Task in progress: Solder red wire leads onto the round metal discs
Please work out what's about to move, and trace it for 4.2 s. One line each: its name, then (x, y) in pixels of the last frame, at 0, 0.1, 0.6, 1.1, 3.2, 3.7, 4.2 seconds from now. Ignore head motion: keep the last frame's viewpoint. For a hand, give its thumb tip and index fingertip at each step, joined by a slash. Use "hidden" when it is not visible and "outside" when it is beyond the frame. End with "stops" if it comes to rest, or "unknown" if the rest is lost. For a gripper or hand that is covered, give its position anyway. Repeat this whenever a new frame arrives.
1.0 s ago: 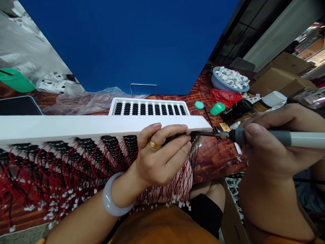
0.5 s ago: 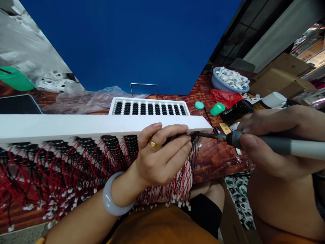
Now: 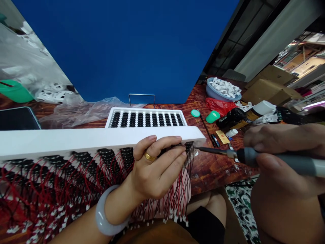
soldering iron: (274, 161) (276, 163) (289, 168) (295, 171) (198, 176) (196, 174) (220, 127)
white tray of wired discs: (96, 159) (98, 157) (99, 158) (94, 160) (120, 173) (115, 164) (151, 138)
left hand: (179, 159)/(186, 157) (178, 158)/(187, 156) (177, 157)/(186, 156) (176, 156)/(186, 157) outside/(22, 174) unknown

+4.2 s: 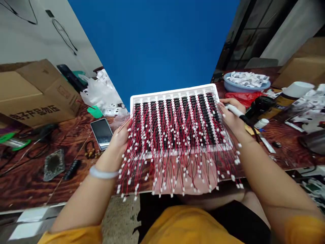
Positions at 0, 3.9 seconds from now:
left hand: (135, 120)/(140, 117) (213, 188)/(213, 188)

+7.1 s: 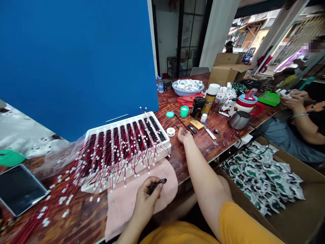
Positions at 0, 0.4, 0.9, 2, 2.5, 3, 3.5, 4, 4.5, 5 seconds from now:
soldering iron: hidden (187, 138) (186, 135) (189, 140) (189, 146) stops
stack of round metal discs: (156, 185) (154, 187) (151, 189) (145, 202) (152, 195) (134, 204) (131, 207) (137, 211) (124, 212) (126, 212)
round metal disc: hidden hidden hidden hidden hidden (159, 187) (157, 180) stops
left hand: (162, 183)/(159, 184) (159, 185)/(157, 186) (157, 188)/(155, 187) (150, 202)/(148, 200) (154, 195)/(153, 194) (143, 201)/(140, 194) (138, 207)/(132, 201) (144, 212)/(142, 204) (134, 210)/(129, 203) (134, 209)/(130, 204)
right hand: (184, 123)/(181, 125) (191, 125)/(190, 126) (186, 137)/(189, 137) (190, 139)/(193, 139) (167, 189)/(166, 182) (160, 185)/(158, 183) (157, 178)/(157, 178) (139, 211)/(142, 200) (151, 200)/(155, 188) (151, 186)/(144, 190)

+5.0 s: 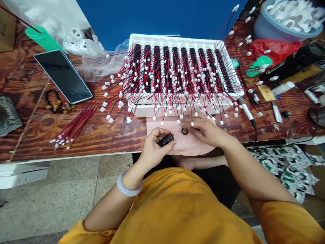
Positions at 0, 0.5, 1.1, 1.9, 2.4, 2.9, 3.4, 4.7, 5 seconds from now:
stack of round metal discs: (166, 140) (167, 140) (174, 144) (158, 143) (163, 142) (159, 142) (156, 141) (157, 141) (155, 143)
round metal disc: hidden hidden hidden hidden hidden (174, 139) (171, 136) (166, 130) (166, 130)
left hand: (176, 142)/(169, 135) (177, 142)/(171, 135) (186, 148)/(176, 140) (167, 144)/(163, 137) (172, 146)/(164, 138) (170, 145)/(164, 139) (167, 144)/(161, 137) (165, 146)/(157, 138) (163, 146)/(158, 140)
right hand: (192, 130)/(183, 131) (189, 132)/(185, 129) (183, 149)/(176, 140) (177, 133)/(174, 129) (173, 146)/(167, 135) (176, 146)/(173, 135) (172, 140)/(173, 135) (164, 147)/(159, 137) (165, 149)/(162, 139)

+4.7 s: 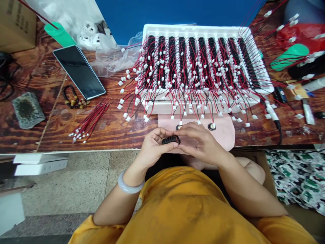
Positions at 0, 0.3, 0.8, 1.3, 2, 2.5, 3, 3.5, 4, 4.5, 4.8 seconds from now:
stack of round metal discs: (171, 140) (168, 141) (163, 138) (155, 134) (157, 136) (146, 133) (144, 132) (158, 136) (167, 144) (187, 148) (194, 145)
round metal disc: hidden (179, 141) (177, 136) (169, 129) (169, 129) (169, 129) (169, 130) stops
round metal disc: hidden hidden hidden hidden (168, 136) (164, 131) stops
round metal disc: hidden hidden hidden hidden hidden hidden hidden hidden hidden (209, 143) (217, 136)
left hand: (179, 145)/(171, 136) (178, 145)/(171, 138) (173, 141)/(166, 135) (162, 134)/(158, 131) (165, 139)/(162, 132) (154, 134)/(149, 128) (151, 132)/(146, 128) (166, 138)/(162, 133) (176, 151)/(168, 141) (193, 145)/(185, 144) (200, 143)/(191, 141)
right hand: (178, 146)/(173, 135) (180, 148)/(176, 137) (180, 141)/(180, 133) (172, 133)/(173, 127) (170, 140)/(169, 136) (167, 134)/(168, 129) (165, 135)/(167, 127) (170, 133)/(171, 127) (174, 152)/(169, 142) (209, 151)/(209, 140) (215, 140)/(218, 134)

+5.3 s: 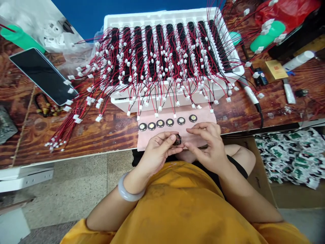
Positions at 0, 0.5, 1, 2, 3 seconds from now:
stack of round metal discs: (177, 140) (173, 143) (166, 140) hidden hidden
round metal disc: hidden (183, 145) (185, 130) (181, 131) hidden
left hand: (179, 137)/(178, 135) (178, 146)/(176, 138) (168, 141)/(166, 135) (165, 148)/(157, 138) (166, 138)/(155, 136)
right hand: (188, 143)/(189, 131) (183, 152)/(184, 141) (184, 135)/(187, 127) (178, 147)/(180, 137) (174, 140)/(175, 131)

